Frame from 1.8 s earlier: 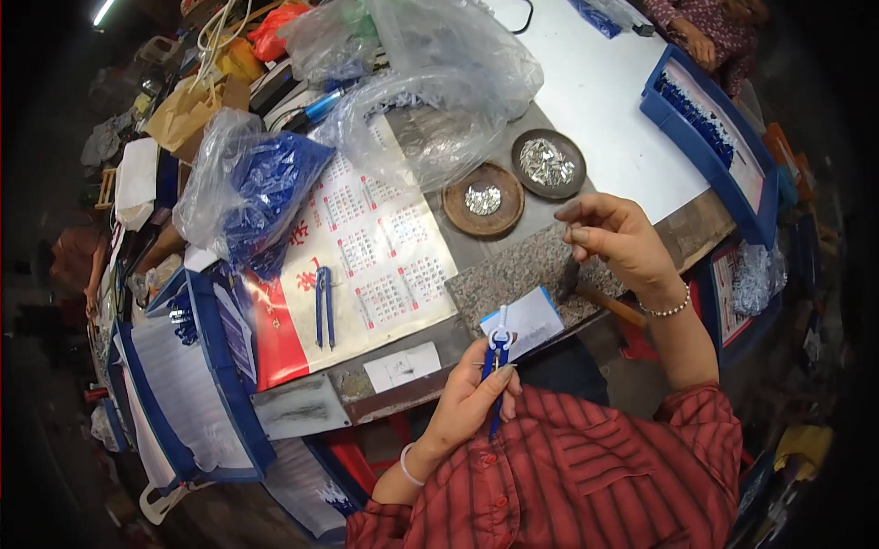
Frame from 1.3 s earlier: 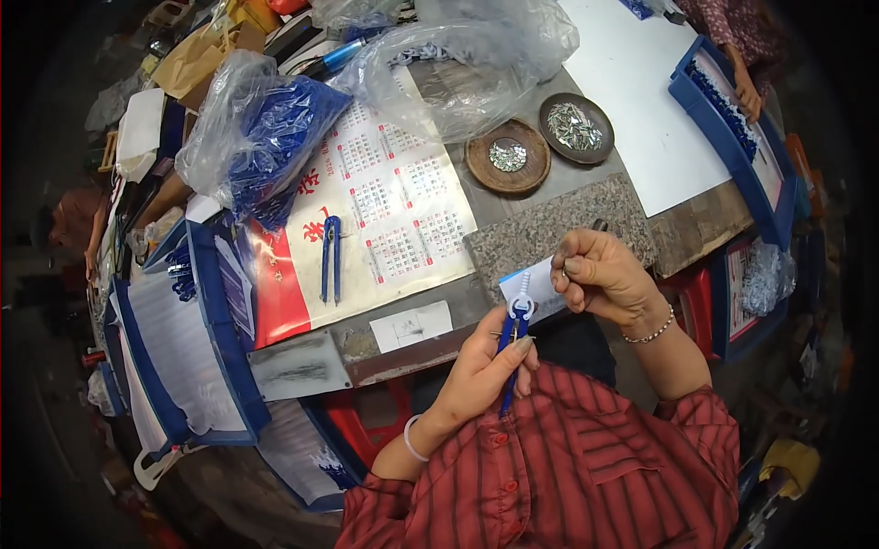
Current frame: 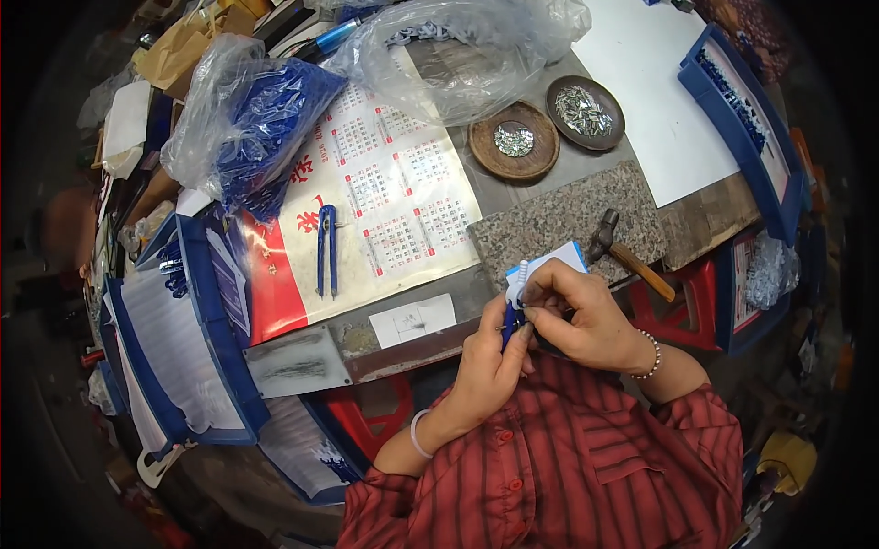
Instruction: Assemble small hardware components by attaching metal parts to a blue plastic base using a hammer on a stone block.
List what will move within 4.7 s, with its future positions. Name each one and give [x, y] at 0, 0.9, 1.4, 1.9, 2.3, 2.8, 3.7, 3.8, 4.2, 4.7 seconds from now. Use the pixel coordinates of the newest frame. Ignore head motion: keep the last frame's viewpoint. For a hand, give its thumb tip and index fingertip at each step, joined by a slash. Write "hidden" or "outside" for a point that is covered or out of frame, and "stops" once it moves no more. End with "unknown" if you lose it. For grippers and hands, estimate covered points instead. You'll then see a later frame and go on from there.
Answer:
blue compass with white head: [511, 320] [508, 320] [513, 324] [533, 328] [538, 328] [529, 321] [516, 313] [514, 312] [514, 318] [522, 319]
small metal pin: hidden hidden hidden hidden hidden hidden hidden hidden [599, 105] [591, 231]
left hand: [526, 330]/[515, 292] [522, 330]/[508, 290] [525, 334]/[514, 294] [547, 345]/[542, 307] [547, 340]/[556, 320] [543, 330]/[546, 298] [530, 321]/[533, 290] [526, 323]/[531, 293] [526, 327]/[531, 293] [535, 327]/[539, 292]
right hand: [535, 312]/[534, 299] [528, 316]/[529, 297] [533, 319]/[532, 289] [540, 324]/[530, 295] [555, 292]/[534, 287] [571, 261]/[560, 240] [601, 101]/[600, 97] [603, 100]/[601, 95] [605, 104]/[602, 104] [604, 225]/[587, 220]

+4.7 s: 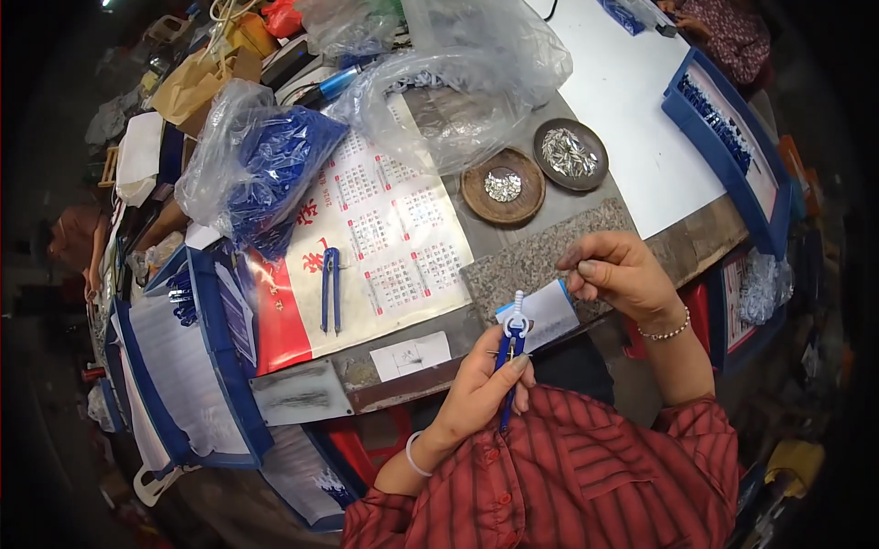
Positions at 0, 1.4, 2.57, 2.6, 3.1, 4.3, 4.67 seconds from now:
blue compass with white head: [511, 353] [515, 358] [532, 365] stops
wooden-handled hammer: [610, 300] [610, 300] [591, 334] [584, 341] [562, 356] [552, 363] [555, 355]
left hand: [522, 360]/[527, 328] [524, 364]/[514, 331] [539, 365]/[549, 360] [539, 364]/[549, 360] [542, 364]/[550, 367] stops
right hand: [583, 265]/[568, 261] [534, 356]/[525, 338] [602, 345]/[599, 312] [596, 354]/[590, 319] [584, 376]/[569, 339] stops

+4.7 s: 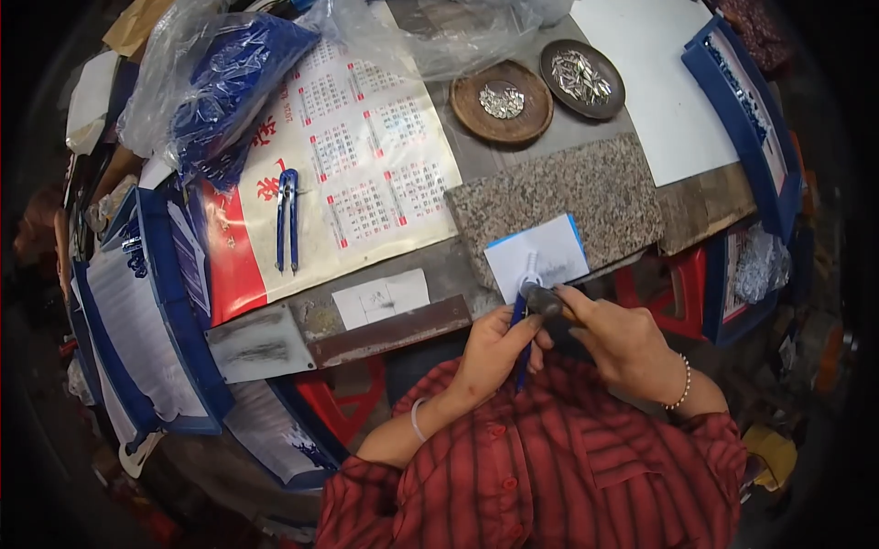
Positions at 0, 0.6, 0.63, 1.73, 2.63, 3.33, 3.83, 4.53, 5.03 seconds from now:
blue compass with white head: [522, 316] [524, 312] [524, 311] [430, 317] [341, 362] [323, 394] [329, 407] [312, 450] [310, 444]
wooden-handled hammer: [560, 310] [606, 278] [609, 270] [630, 234] stops
left hand: [534, 317]/[543, 322] [534, 316]/[547, 311] [534, 316]/[547, 310] [447, 330]/[465, 308] [359, 400]/[352, 373] [340, 424]/[338, 403] [338, 431]/[339, 415] [327, 461]/[326, 456] [325, 454]/[317, 449]
right hand: [585, 337]/[568, 290] [609, 303]/[610, 257] [615, 294]/[616, 249] [497, 342]/[489, 320] [375, 410]/[385, 403] [352, 436]/[365, 430] [359, 443]/[366, 436] [379, 431]/[375, 421] [391, 435]/[384, 421]

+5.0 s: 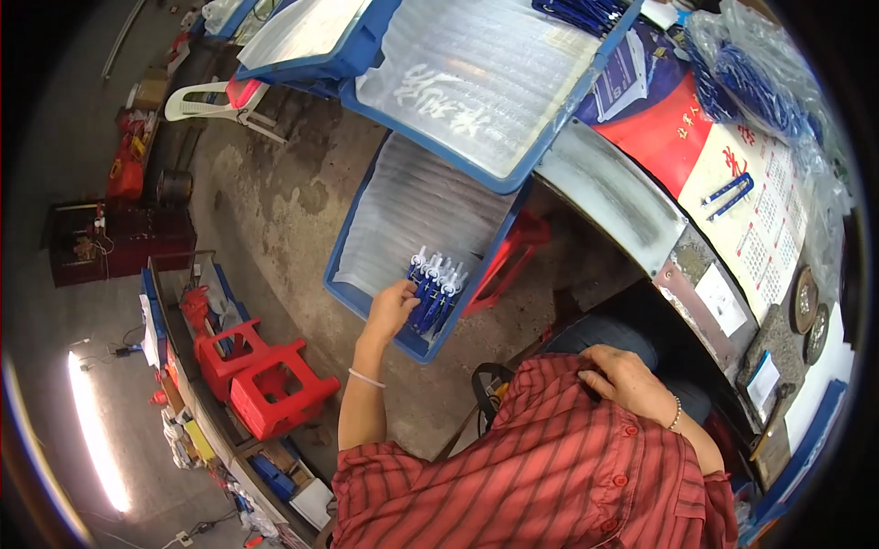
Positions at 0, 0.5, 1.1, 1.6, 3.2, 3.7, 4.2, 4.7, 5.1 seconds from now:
blue compass without head: [731, 194] [731, 194] [747, 223] [749, 369] [720, 409] [716, 409] stops
left hand: [416, 301]/[413, 289] [596, 276]/[603, 259] [741, 240]/[735, 229] [741, 381]/[750, 363] [718, 412]/[720, 400] [719, 409]/[718, 404] stops
right hand: [586, 376]/[589, 360] [597, 379]/[603, 361] [717, 397]/[719, 383] [733, 386]/[737, 375] [714, 427]/[709, 427] [732, 419]/[750, 405] [714, 429]/[717, 424] [701, 429]/[702, 430] [703, 427]/[704, 430]

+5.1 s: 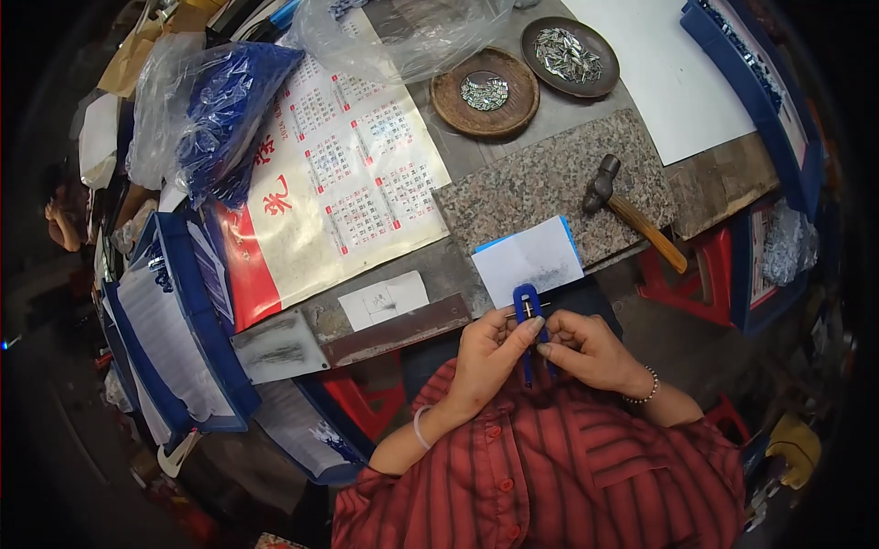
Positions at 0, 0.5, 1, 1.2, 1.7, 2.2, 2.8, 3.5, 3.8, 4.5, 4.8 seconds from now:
blue compass without head: [530, 324] [530, 324] [526, 324] [526, 326] [522, 328] [527, 329] [532, 327] [507, 315] [508, 319] [534, 325] [535, 326]
left hand: [533, 323]/[536, 312] [535, 324]/[537, 313] [532, 324]/[534, 317] [532, 325]/[534, 325] [529, 326]/[531, 324] [532, 323]/[531, 329] [535, 319]/[532, 329] [507, 303]/[502, 314] [517, 308]/[513, 314] [540, 320]/[535, 329] [540, 320]/[537, 329]
right hand: [545, 351]/[554, 346] [543, 352]/[552, 348] [539, 351]/[552, 348] [539, 351]/[552, 348] [535, 353]/[547, 351] [570, 338]/[575, 325] [540, 90]/[538, 81] [439, 72]/[440, 68] [422, 78]/[424, 73] [513, 79]/[511, 71] [503, 79]/[504, 69]

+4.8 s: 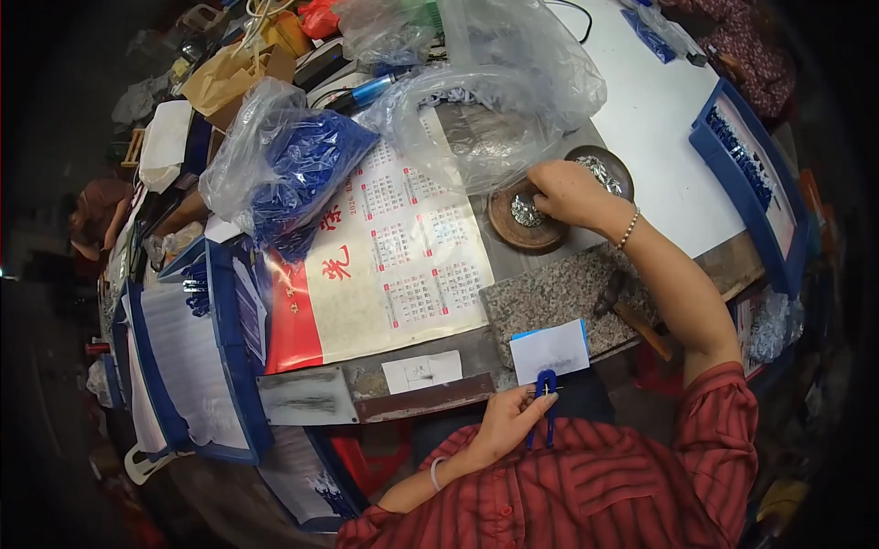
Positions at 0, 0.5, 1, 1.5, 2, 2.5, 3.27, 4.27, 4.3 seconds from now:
small metal washer: hidden hidden hidden [581, 338] [573, 351] [550, 373] hidden hidden hidden
right hand: [542, 197]/[544, 187] [549, 196]/[551, 189] [604, 330]/[605, 322] [584, 333]/[584, 340] [576, 346]/[578, 355] [558, 379]/[560, 371] [560, 380]/[560, 367] [576, 400]/[584, 384] [575, 409]/[583, 392]

